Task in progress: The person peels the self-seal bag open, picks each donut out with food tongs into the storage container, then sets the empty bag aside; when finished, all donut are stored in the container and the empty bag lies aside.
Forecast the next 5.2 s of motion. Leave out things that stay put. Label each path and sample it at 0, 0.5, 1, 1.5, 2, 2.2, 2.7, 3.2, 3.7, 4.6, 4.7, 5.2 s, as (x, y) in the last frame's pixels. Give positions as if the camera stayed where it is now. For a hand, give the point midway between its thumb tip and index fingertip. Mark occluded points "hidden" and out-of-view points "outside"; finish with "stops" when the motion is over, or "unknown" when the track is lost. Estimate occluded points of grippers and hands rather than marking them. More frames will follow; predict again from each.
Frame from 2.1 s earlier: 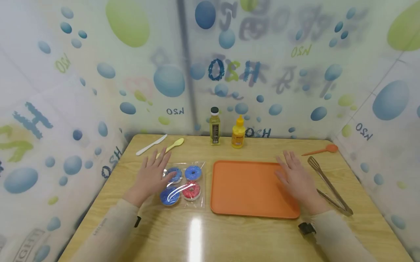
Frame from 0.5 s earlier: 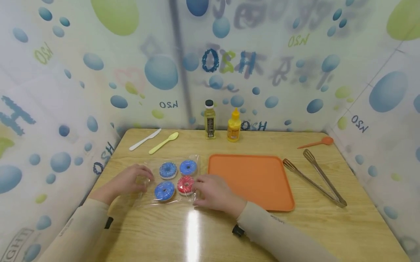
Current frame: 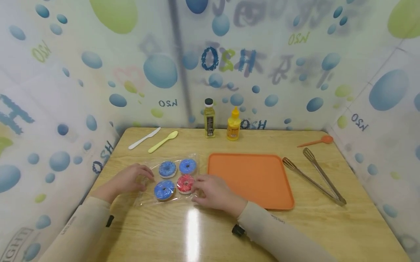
right hand: (188, 198) (190, 197) (196, 193) (200, 191) (193, 181) (190, 182) (190, 183) (199, 182) (208, 184) (196, 174) stops

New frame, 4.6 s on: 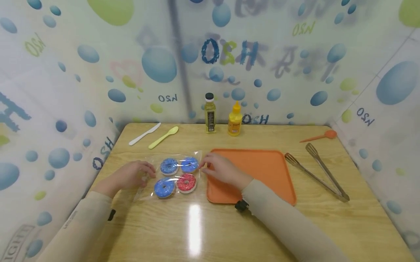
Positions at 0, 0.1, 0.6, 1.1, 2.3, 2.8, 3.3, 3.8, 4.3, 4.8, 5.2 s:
left hand: (147, 181) (147, 181) (147, 181) (147, 181) (146, 181) (147, 181) (147, 181) (148, 181) (149, 179) (151, 178) (161, 172)
right hand: (197, 171) (195, 170) (196, 170) (202, 169) (203, 163) (199, 163) (207, 162) (214, 162) (207, 170) (207, 175) (207, 176)

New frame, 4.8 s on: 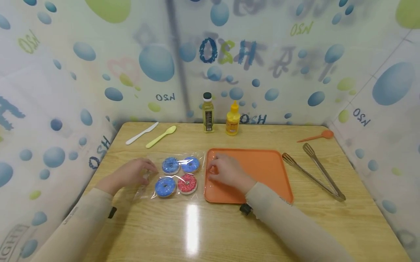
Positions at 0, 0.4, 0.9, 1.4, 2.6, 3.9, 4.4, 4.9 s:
left hand: (149, 178) (158, 171) (177, 172) (185, 170) (181, 171) (177, 165) (175, 163) (174, 163)
right hand: (205, 174) (205, 176) (205, 176) (205, 176) (205, 176) (204, 177) (201, 174) (200, 167)

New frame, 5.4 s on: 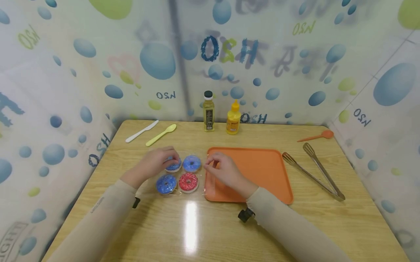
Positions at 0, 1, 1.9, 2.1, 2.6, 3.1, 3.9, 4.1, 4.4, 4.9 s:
metal food tongs: (318, 175) (318, 175) (318, 175) (318, 175) (319, 175) (318, 171) (270, 173) (260, 177) (249, 176) (235, 176)
right hand: (201, 166) (260, 166) (319, 173) (321, 175) (319, 180) (322, 176) (278, 181) (268, 183) (256, 183) (241, 181)

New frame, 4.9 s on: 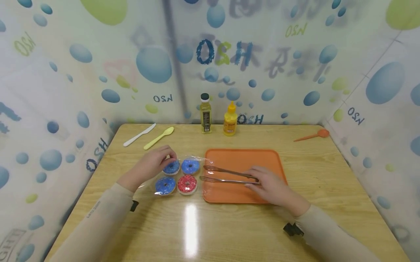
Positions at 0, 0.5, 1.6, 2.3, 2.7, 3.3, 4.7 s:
metal food tongs: (233, 177) (225, 171) (221, 168) (230, 170) (242, 169) (270, 168) (282, 166)
blue frosted donut: (190, 167) (190, 167) (190, 165) (200, 166) (210, 162) (242, 158) (262, 156)
right hand: (239, 181) (230, 175) (225, 170) (236, 174) (248, 174) (280, 175) (289, 173)

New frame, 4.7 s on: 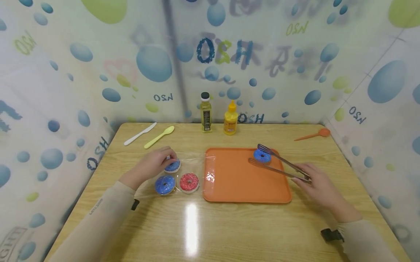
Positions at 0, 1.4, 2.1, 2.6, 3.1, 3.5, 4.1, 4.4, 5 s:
metal food tongs: (282, 165) (230, 176) (221, 176) (220, 176) (229, 175) (238, 175) (261, 168) (266, 164) (263, 163)
red sprinkled donut: (190, 182) (190, 182) (190, 182) (186, 180) (194, 178) (202, 176) (225, 163) (232, 157) (232, 157)
right hand: (289, 173) (235, 179) (227, 175) (225, 175) (234, 175) (243, 177) (269, 173) (273, 169) (270, 168)

